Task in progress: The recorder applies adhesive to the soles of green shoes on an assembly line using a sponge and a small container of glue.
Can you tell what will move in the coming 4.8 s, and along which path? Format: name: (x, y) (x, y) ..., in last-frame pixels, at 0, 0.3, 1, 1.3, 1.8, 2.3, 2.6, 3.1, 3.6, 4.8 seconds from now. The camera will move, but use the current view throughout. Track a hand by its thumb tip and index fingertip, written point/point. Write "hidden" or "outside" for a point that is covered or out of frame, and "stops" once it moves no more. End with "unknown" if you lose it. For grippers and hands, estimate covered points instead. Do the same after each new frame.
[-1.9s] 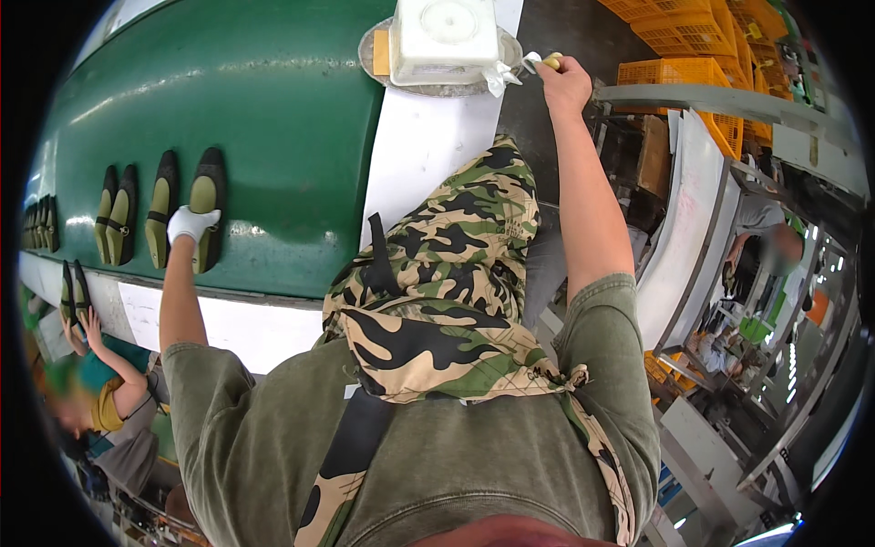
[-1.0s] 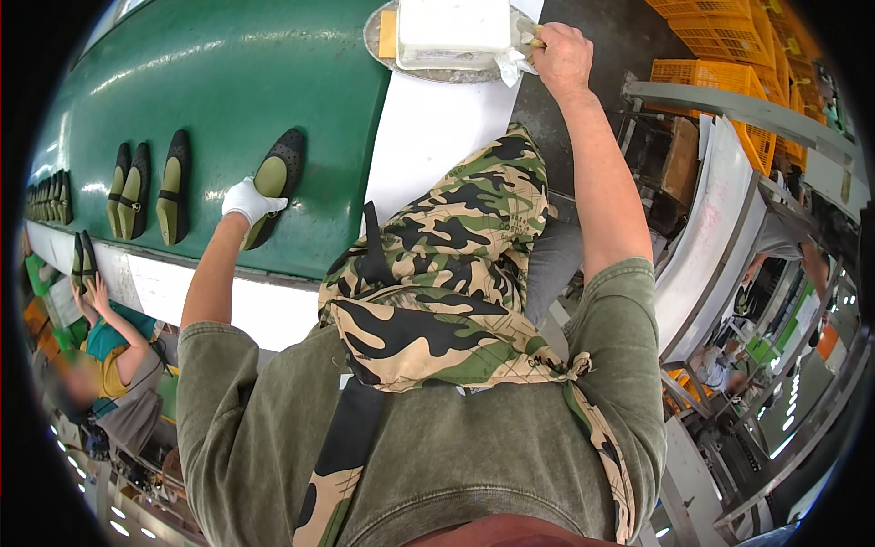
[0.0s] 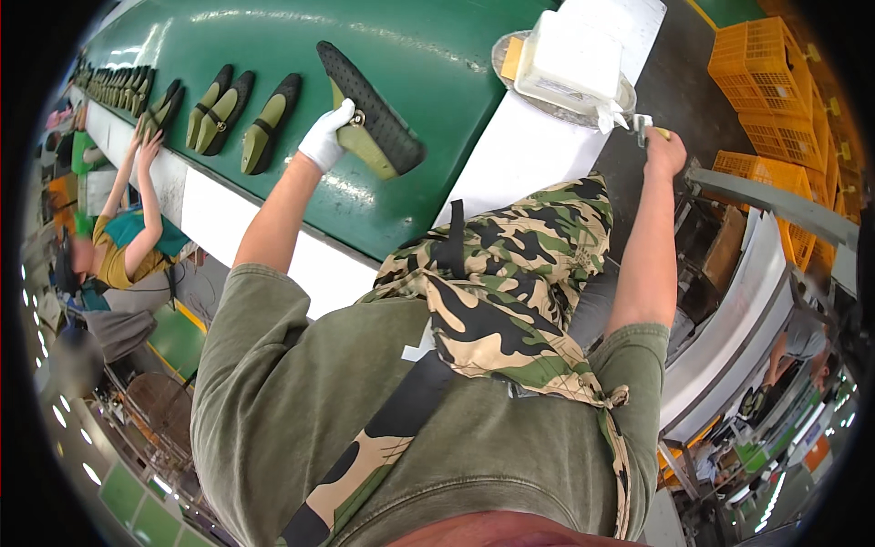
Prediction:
yellow-handled sponge glue applicator: (648, 129) (645, 125) (560, 130) (545, 159) (563, 149) (606, 83) (604, 81) (536, 159) (549, 197) (604, 208)
black dotted shoe on green last: (369, 120) (375, 97) (426, 161) (449, 161) (496, 138) (497, 152) (482, 177) (475, 144) (475, 133) (491, 97)
left hand: (350, 103)/(363, 104) (386, 129)/(387, 82) (418, 141)/(451, 107) (459, 143)/(488, 109) (487, 212)/(498, 134) (458, 227)/(501, 160) (452, 193)/(498, 158) (454, 99)/(484, 110) (453, 88)/(484, 95) (465, 51)/(506, 60)
right hand: (647, 126)/(654, 130) (644, 123)/(650, 123) (557, 126)/(576, 122) (545, 157)/(569, 151) (565, 142)/(599, 135) (609, 73)/(645, 76) (603, 71)/(638, 78) (532, 166)/(567, 158) (544, 205)/(578, 203) (590, 208)/(614, 213)

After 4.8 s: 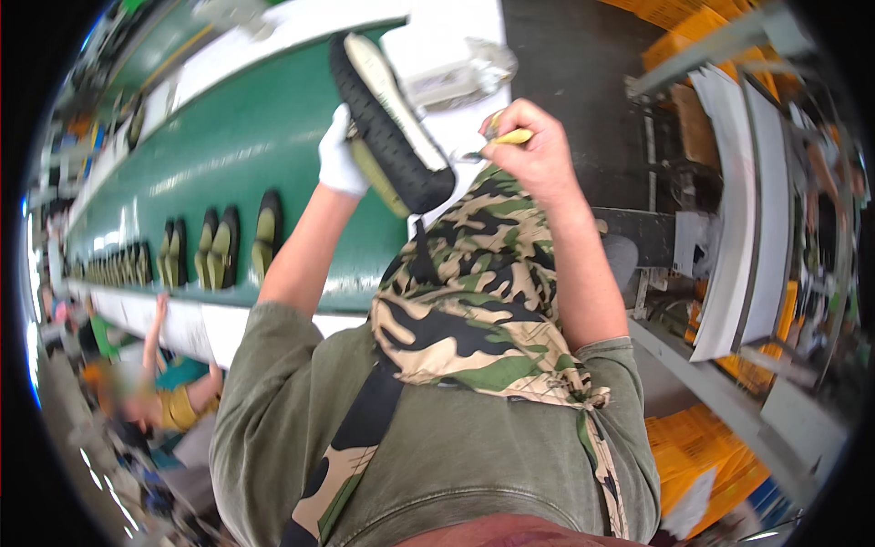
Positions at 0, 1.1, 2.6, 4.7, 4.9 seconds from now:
yellow-handled sponge glue applicator: (495, 142) (606, 190) (631, 187) (500, 54) (494, 58)
black dotted shoe on green last: (390, 127) (788, 152) (791, 117) stops
black dotted shoe on green last: (267, 235) hidden (284, 235) (292, 222) (292, 222)
left hand: (338, 106)/(376, 93) (795, 123)/(788, 115) (296, 273)/(278, 269) (332, 197)/(317, 185) (303, 261)/(276, 244)
right hand: (485, 150)/(504, 140) (607, 189)/(611, 192) (639, 188)/(636, 181) (502, 57)/(504, 50) (496, 61)/(497, 54)

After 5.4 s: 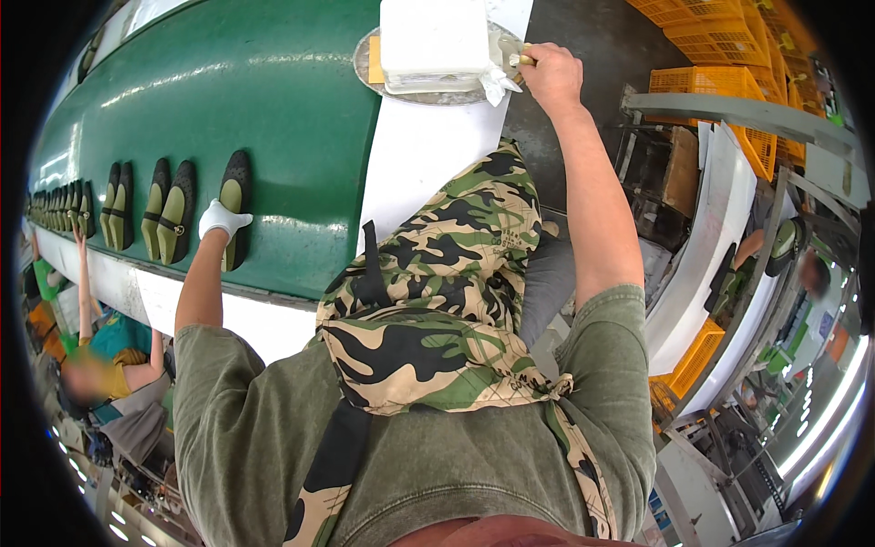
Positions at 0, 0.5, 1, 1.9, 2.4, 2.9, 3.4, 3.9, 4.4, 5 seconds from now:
yellow-handled sponge glue applicator: (518, 59) (554, 76) (480, 127) (404, 233) (411, 211) (508, 129) (561, 159) (503, 237) (504, 295) (558, 312)
black dotted shoe on green last: (234, 208) (234, 210) (243, 190) (320, 255) (354, 234) (360, 276) (384, 311) (413, 274) (438, 242) (516, 236)
left hand: (247, 218)/(219, 205) (240, 203)/(234, 200) (312, 194)/(264, 122) (381, 241)/(371, 171) (385, 279)/(379, 189) (364, 301)/(394, 211) (368, 315)/(423, 224) (394, 227)/(444, 177) (417, 170)/(452, 139) (498, 168)/(525, 121)
right hand: (526, 62)/(526, 53) (560, 69)/(564, 74) (483, 123)/(497, 119) (401, 225)/(422, 205) (410, 200)/(465, 180) (507, 113)/(557, 118) (549, 158)/(591, 180) (499, 240)/(532, 244) (500, 299)/(528, 296) (549, 315)/(573, 315)

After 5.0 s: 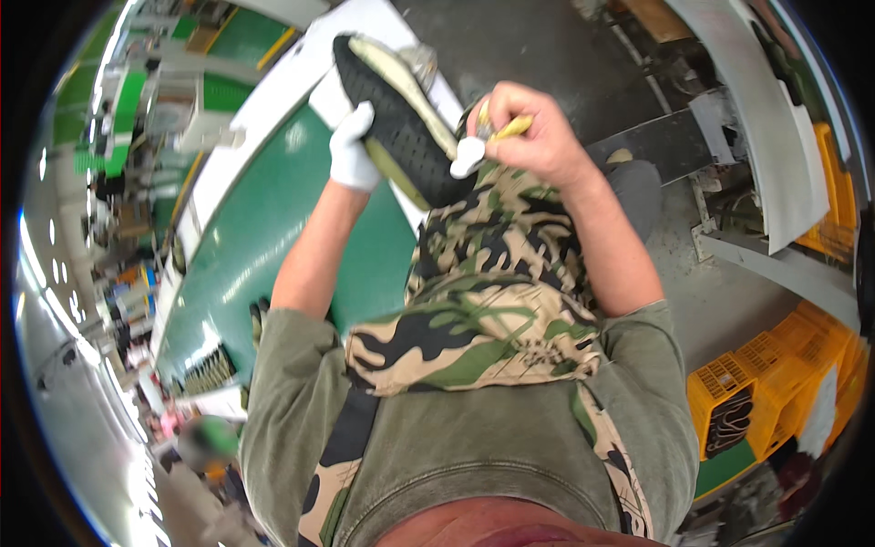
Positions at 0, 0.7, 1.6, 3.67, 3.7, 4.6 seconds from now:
yellow-handled sponge glue applicator: (489, 141) (579, 120) (592, 112) (426, 82) (416, 86) (397, 91)
right hand: (488, 150)/(507, 132) (579, 120)/(588, 120) (593, 114)/(601, 115) (425, 81)/(432, 72) (412, 86)/(421, 77) (391, 91)/(398, 84)

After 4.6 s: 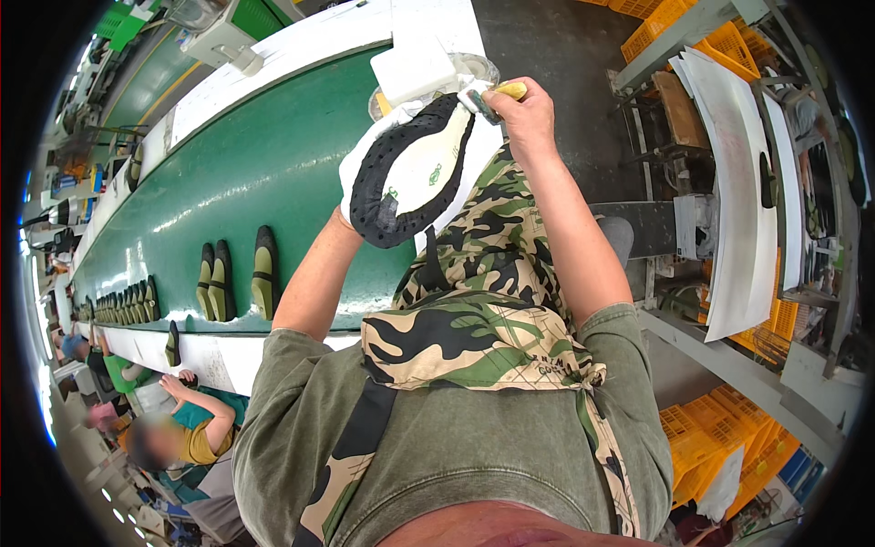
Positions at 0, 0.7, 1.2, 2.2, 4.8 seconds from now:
yellow-handled sponge glue applicator: (489, 98) (482, 116) (478, 101) (478, 160) (611, 175)
black dotted shoe on green last: hidden (431, 160) (441, 137) (432, 158) hidden
right hand: (485, 95)/(494, 93) (475, 111)/(486, 107) (478, 92)/(489, 87) (476, 166)/(499, 151) (617, 179)/(619, 180)

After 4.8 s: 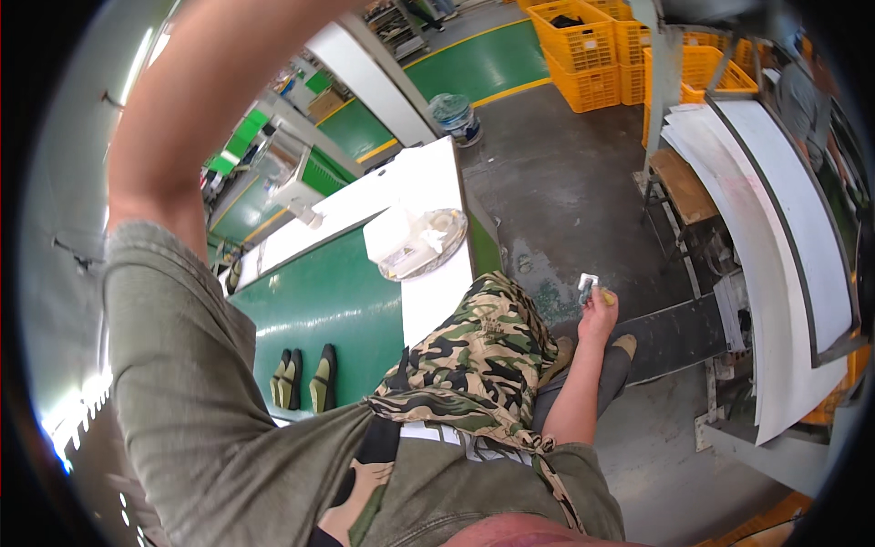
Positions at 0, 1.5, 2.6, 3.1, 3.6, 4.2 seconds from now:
yellow-handled sponge glue applicator: (592, 290) (472, 218) (501, 209) (399, 239) (371, 245) (306, 247)
black dotted shoe on green last: (323, 379) (346, 381) (359, 320) (354, 288) (351, 292) (362, 268)
right hand: (598, 292)/(603, 293) (475, 215)/(474, 213) (499, 208)/(506, 205) (398, 236)/(406, 229) (368, 244)/(378, 235) (302, 246)/(310, 233)

